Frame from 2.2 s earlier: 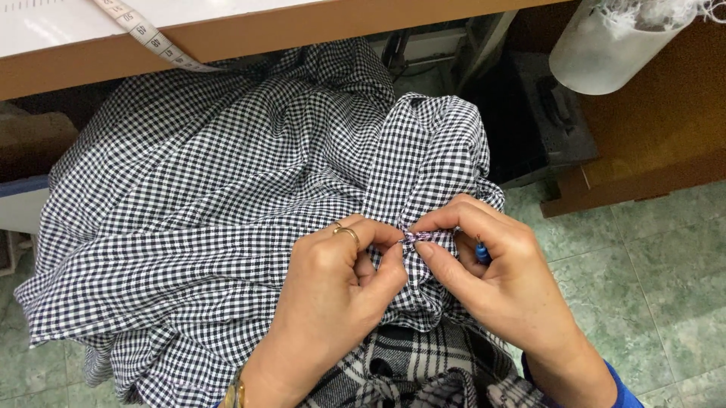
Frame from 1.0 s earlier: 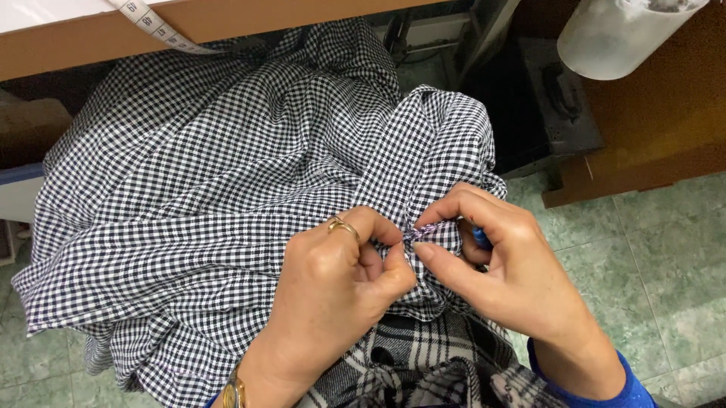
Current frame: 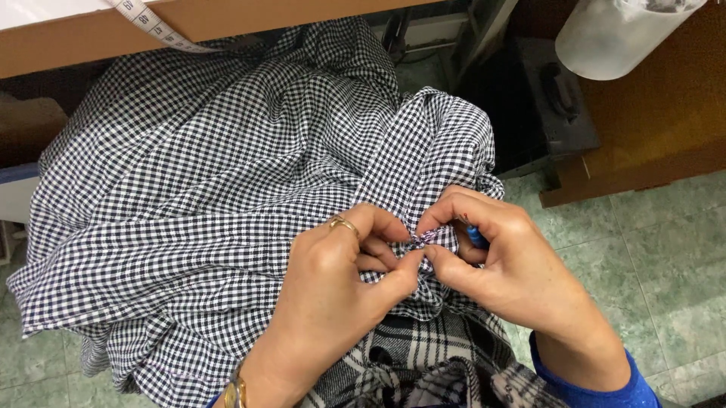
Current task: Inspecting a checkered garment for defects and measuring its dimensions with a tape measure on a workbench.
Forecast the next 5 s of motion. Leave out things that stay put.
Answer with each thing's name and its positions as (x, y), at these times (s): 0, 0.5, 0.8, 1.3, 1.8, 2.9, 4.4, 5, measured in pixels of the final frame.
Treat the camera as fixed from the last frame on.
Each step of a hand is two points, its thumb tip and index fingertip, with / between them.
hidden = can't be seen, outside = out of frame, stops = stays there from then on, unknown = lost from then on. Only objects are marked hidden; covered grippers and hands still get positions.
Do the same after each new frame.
blue seam ripper: (474, 235) (477, 236) (490, 225) (484, 289) (480, 283) (485, 288) stops
left hand: (414, 255)/(401, 240) (413, 250)/(403, 249) (416, 241)/(405, 242) (418, 239)/(409, 239) (419, 241)/(410, 239) (417, 245)/(412, 238) (421, 249)/(416, 241) (424, 255)/(420, 246)
right hand: (435, 250)/(421, 242) (431, 245)/(423, 237) (466, 232)/(442, 200) (447, 265)/(432, 235) (441, 263)/(437, 236) (446, 261)/(440, 240) (449, 260)/(443, 241) (450, 259)/(450, 247)

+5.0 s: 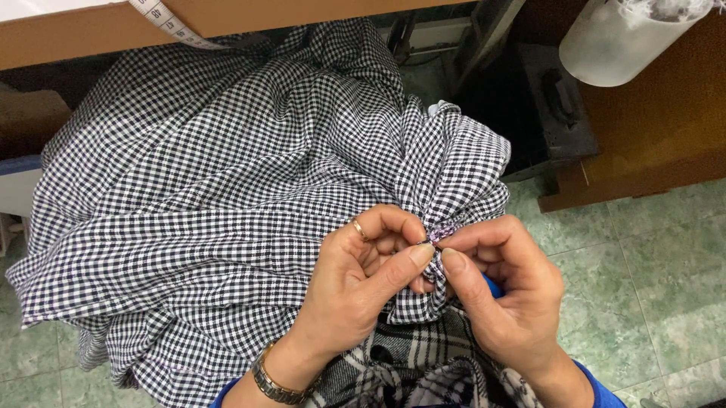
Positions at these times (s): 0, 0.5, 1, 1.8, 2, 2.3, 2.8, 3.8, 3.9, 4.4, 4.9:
blue seam ripper: (490, 284) (478, 262) (467, 240) (483, 286) (476, 284) (475, 283) (475, 286) (498, 273) stops
left hand: (427, 252)/(423, 243) (427, 251)/(426, 248) (409, 240)/(405, 239) (408, 238)/(404, 240) (406, 238)/(404, 243) (408, 239)/(402, 243) (408, 239)/(403, 246) (410, 223)/(411, 226) (411, 225)/(413, 227) stops
right hand: (452, 257)/(452, 246) (445, 243)/(436, 232) (424, 235)/(428, 226) (443, 254)/(429, 216) (436, 258)/(428, 215) (436, 256)/(426, 216) (436, 257)/(427, 220) (450, 238)/(433, 199) stops

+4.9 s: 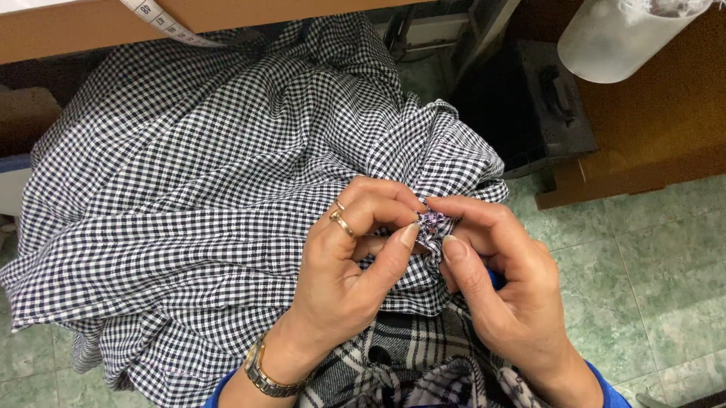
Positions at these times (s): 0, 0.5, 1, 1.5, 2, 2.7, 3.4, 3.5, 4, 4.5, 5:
blue seam ripper: (493, 278) (490, 282) (490, 282) (487, 282) (487, 282) (483, 285) (475, 275) (468, 270) (456, 235) (459, 237) (462, 246)
left hand: (411, 232)/(413, 231) (412, 235)/(414, 234) (411, 234)/(413, 233) (412, 234)/(414, 232) (413, 235)/(415, 231) (414, 238)/(417, 233) (416, 239)/(419, 235) (413, 236)/(417, 233) (397, 223)/(398, 221) (387, 227)/(388, 227) (399, 228)/(398, 229)
right hand: (449, 244)/(435, 203) (450, 245)/(439, 209) (448, 248)/(438, 209) (448, 247)/(437, 210) (447, 245)/(437, 212) (446, 248)/(443, 222) (438, 236)/(443, 229) (433, 230)/(438, 227) (416, 220)/(419, 213) (421, 224)/(425, 221) (429, 226)/(424, 209)

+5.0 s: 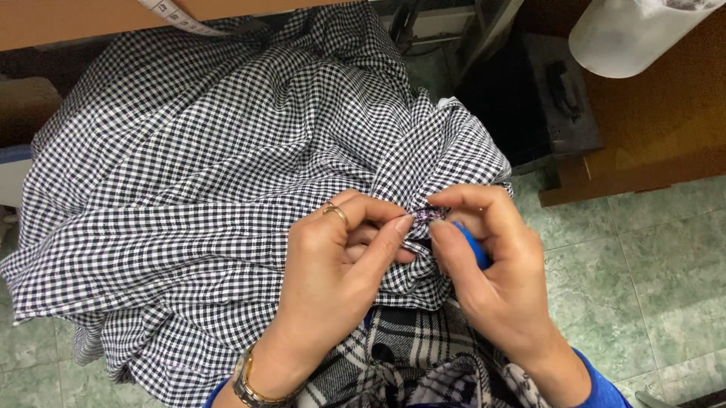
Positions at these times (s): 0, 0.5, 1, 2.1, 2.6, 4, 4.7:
blue seam ripper: (472, 244) (477, 273) (481, 276) (468, 231) (472, 234) hidden (482, 230)
left hand: (407, 225)/(405, 225) (403, 221)/(408, 225) (408, 223)/(410, 228) (412, 222)/(413, 225) (421, 230)/(411, 212) (433, 238)/(439, 236) (403, 219)/(400, 225)
right hand: (438, 222)/(433, 205) (436, 241)/(427, 203) (439, 239)/(429, 205) (433, 211)/(433, 210) (435, 221)/(440, 219) (444, 220)/(440, 224) (446, 212)/(451, 214)

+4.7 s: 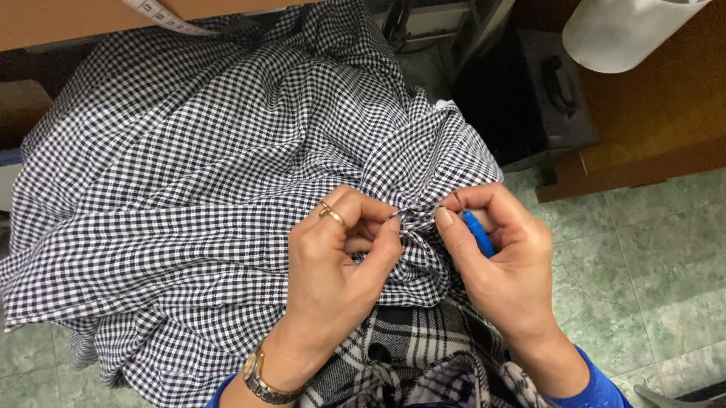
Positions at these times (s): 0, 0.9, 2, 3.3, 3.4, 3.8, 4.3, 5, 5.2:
black-and-white checkered garment: (261, 187) (230, 205) (256, 197) (280, 180) stops
blue seam ripper: (475, 230) outside outside hidden hidden hidden hidden hidden hidden
left hand: (396, 220)/(393, 227) (402, 254)/(372, 251) (195, 274)/(196, 237) (357, 242)/(357, 205) (355, 242)/(354, 205) (356, 245)/(353, 220) (347, 240)/(348, 222) (357, 234)/(349, 206) (353, 234)/(350, 218)
right hand: (440, 213)/(445, 214) outside (466, 176)/(465, 171) (418, 220)/(405, 192) (411, 223)/(398, 192) (409, 223)/(395, 199) (408, 220)/(402, 208) (412, 217)/(408, 205) (414, 217)/(411, 207)

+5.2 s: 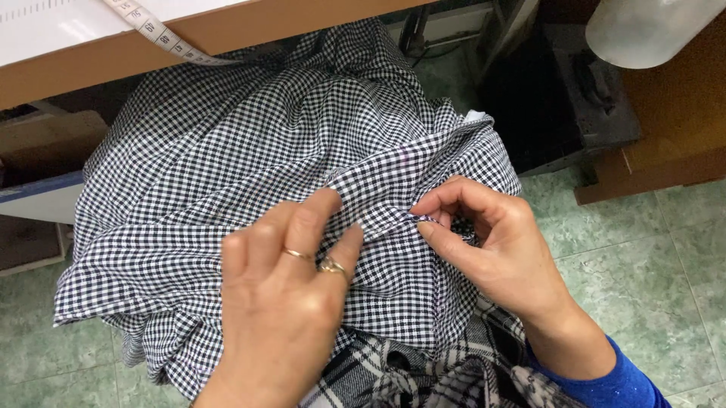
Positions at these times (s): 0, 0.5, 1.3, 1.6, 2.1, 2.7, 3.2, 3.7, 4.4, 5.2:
left hand: (360, 243)/(356, 228) (392, 254)/(387, 226) (391, 242)/(397, 231) (392, 240)/(398, 232) (395, 239)/(391, 239) (396, 242)/(399, 236) (401, 248)/(400, 252) (392, 267)/(396, 270) (405, 262)/(405, 249) (403, 254)/(403, 240)
right hand: (421, 225)/(417, 216) (418, 233)/(416, 225) (429, 233)/(416, 234) (431, 231)/(413, 232) (420, 236)/(412, 234) (421, 233)/(420, 230) (425, 239)/(440, 243) (433, 248)/(450, 255) (431, 253)/(447, 259) (419, 250)/(420, 239)

